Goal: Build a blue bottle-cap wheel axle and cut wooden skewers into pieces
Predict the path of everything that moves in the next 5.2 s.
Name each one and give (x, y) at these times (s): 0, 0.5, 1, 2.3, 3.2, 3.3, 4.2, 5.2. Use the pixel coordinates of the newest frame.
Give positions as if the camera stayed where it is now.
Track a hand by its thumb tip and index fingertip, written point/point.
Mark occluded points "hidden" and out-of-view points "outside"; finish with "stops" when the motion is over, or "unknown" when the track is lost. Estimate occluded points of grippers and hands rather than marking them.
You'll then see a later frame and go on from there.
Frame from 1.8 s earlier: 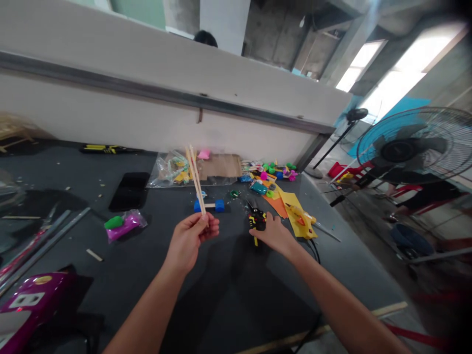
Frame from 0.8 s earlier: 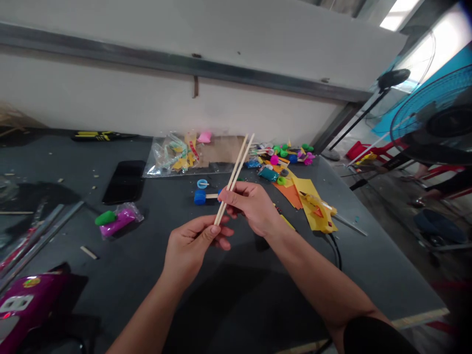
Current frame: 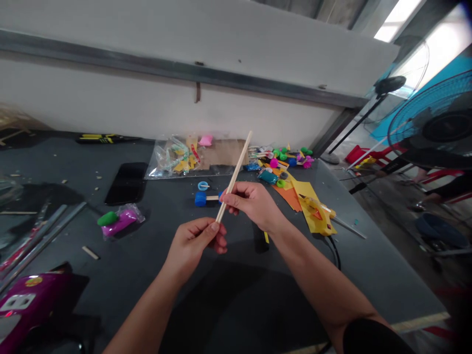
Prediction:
wooden skewer: (233, 177) (220, 176) (200, 173) (245, 200) (202, 172) (206, 173) (216, 176) (229, 182)
wooden skewer: (235, 178) (222, 176) (201, 174) (254, 203) (206, 172) (210, 174) (244, 226) (237, 217)
yellow and black snips: (265, 234) (265, 234) (264, 214) (267, 250) (273, 219) (271, 216) (276, 215) (264, 235)
left hand: (222, 224)/(225, 233) (221, 223)/(223, 218) (212, 216)/(212, 216) (232, 237)/(232, 240) (210, 213)/(211, 214) (213, 216)/(215, 216) (210, 216)/(213, 216) (213, 216)/(212, 221)
right hand: (221, 197)/(220, 199) (210, 199)/(213, 207) (261, 231)/(276, 207) (275, 268)/(266, 257) (273, 230)/(280, 213) (270, 226)/(279, 210) (241, 231)/(238, 218) (267, 252)/(262, 242)

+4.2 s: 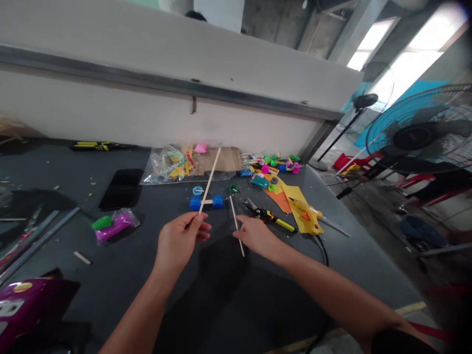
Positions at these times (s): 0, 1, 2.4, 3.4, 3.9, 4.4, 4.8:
wooden skewer: (210, 180) (222, 184) (232, 197) (232, 196) (237, 205) stops
wooden skewer: (237, 226) (227, 210) stops
yellow and black snips: (267, 216) (255, 234) (252, 244) (249, 246) (246, 245) (246, 246) (246, 250)
left hand: (204, 216)/(207, 217) (208, 216)/(206, 221) (206, 218)/(203, 230) (205, 218)/(202, 230) (211, 223)/(207, 235) (214, 226)/(210, 237) (212, 220)/(210, 240)
right hand: (234, 233)/(232, 221) (258, 249)/(253, 240) (251, 256)/(246, 250) (248, 260)/(242, 254) (244, 262)/(238, 251) (244, 265)/(239, 253) (245, 270)/(242, 256)

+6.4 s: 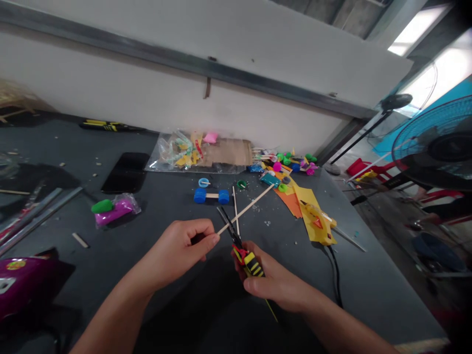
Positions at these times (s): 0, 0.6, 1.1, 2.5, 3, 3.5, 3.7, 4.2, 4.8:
wooden skewer: (246, 208) (253, 209) (251, 206) (253, 211) (251, 210) (255, 214) stops
left hand: (218, 236)/(204, 251) (223, 224)/(218, 249) (222, 229)/(214, 248) (221, 230)/(217, 245) (223, 228)/(217, 244) (224, 232)/(218, 246) (225, 232)/(219, 246) stops
right hand: (246, 287)/(238, 261) (247, 289)/(241, 261) (246, 291)/(239, 266) (246, 297)/(238, 268) (243, 294)/(239, 270) (242, 294)/(238, 270) (243, 297)/(237, 271) (247, 297)/(236, 270) (251, 294)/(243, 269)

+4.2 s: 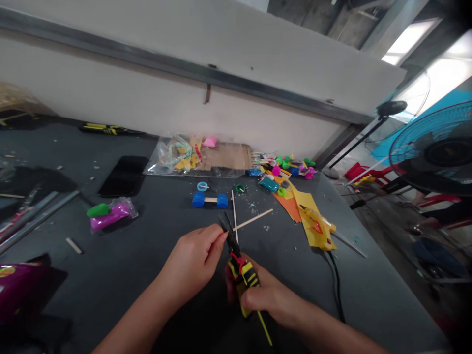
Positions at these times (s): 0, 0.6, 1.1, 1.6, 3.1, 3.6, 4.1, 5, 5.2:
wooden skewer: (250, 220) (253, 219) (253, 220) (224, 227) hidden hidden hidden (203, 206) (214, 211)
yellow and black snips: (243, 270) (245, 269) (246, 269) (265, 243) (270, 247) hidden hidden (263, 228) (273, 229)
left hand: (223, 237)/(217, 252) (225, 237)/(220, 251) (229, 235)/(222, 251) (221, 225)/(227, 241) (196, 203)/(196, 198) (192, 208)/(197, 197) (192, 210)/(196, 198) (204, 212)/(210, 202) (213, 217)/(218, 218)
right hand: (245, 307)/(234, 278) (250, 304)/(241, 276) (249, 300)/(241, 276) (260, 262)/(256, 246) (205, 190)/(204, 190) (205, 190)/(205, 191) (204, 192)/(204, 192) (259, 244)/(273, 213) (273, 242)/(280, 223)

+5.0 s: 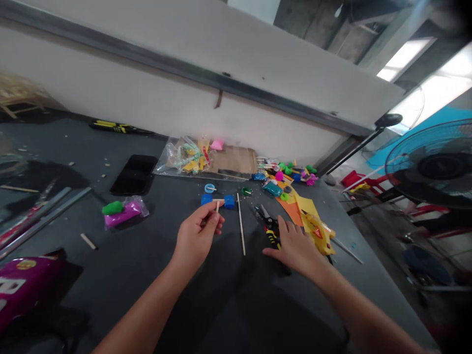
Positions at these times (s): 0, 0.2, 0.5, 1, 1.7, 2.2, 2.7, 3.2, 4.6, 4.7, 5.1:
wooden skewer: (218, 207) (227, 212) (234, 221) (244, 231) (248, 235) (249, 240) hidden hidden hidden hidden hidden
yellow and black snips: (271, 230) (280, 232) (307, 246) (283, 261) (280, 265) (277, 268) (274, 269) (273, 265) (271, 270) (272, 271) (275, 260)
left hand: (219, 214)/(224, 204) (227, 218)/(231, 219) (237, 227)/(238, 228) (243, 234)/(244, 242) (247, 238)/(248, 245) (247, 240)/(246, 254) (248, 245)/(248, 258) (248, 242)/(245, 257) (253, 244)/(244, 260) (254, 243)/(244, 260) (255, 247)/(247, 261)
right hand: (265, 246)/(278, 217) (278, 245)/(285, 226) (293, 261)/(279, 237) (272, 282)/(262, 263) (274, 292)/(259, 267) (273, 294)/(261, 268) (274, 295)/(266, 268) (271, 290)/(266, 263) (270, 296)/(270, 273) (269, 297)/(270, 273) (275, 284)/(264, 250)

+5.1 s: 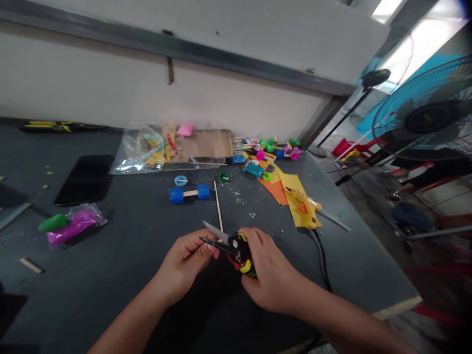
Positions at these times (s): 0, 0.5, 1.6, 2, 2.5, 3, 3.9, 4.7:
wooden skewer: hidden hidden (197, 216) (201, 219) (207, 225) (208, 226) hidden (189, 215)
yellow and black snips: (240, 255) (237, 257) (264, 229) (244, 242) (242, 241) (241, 242) (235, 242) (241, 233)
left hand: (218, 243)/(213, 259) (218, 244)/(213, 259) (198, 215)/(203, 227) (199, 224)/(205, 225) (203, 230)/(208, 239) (204, 231)/(209, 236) (204, 231)/(203, 245) (191, 218)/(197, 219)
right hand: (250, 275)/(236, 241) (245, 279)/(240, 256) (255, 247)/(249, 227) (255, 259)/(248, 241) (253, 256)/(247, 235) (252, 258)/(247, 235) (249, 261)/(244, 246) (250, 255)/(248, 239)

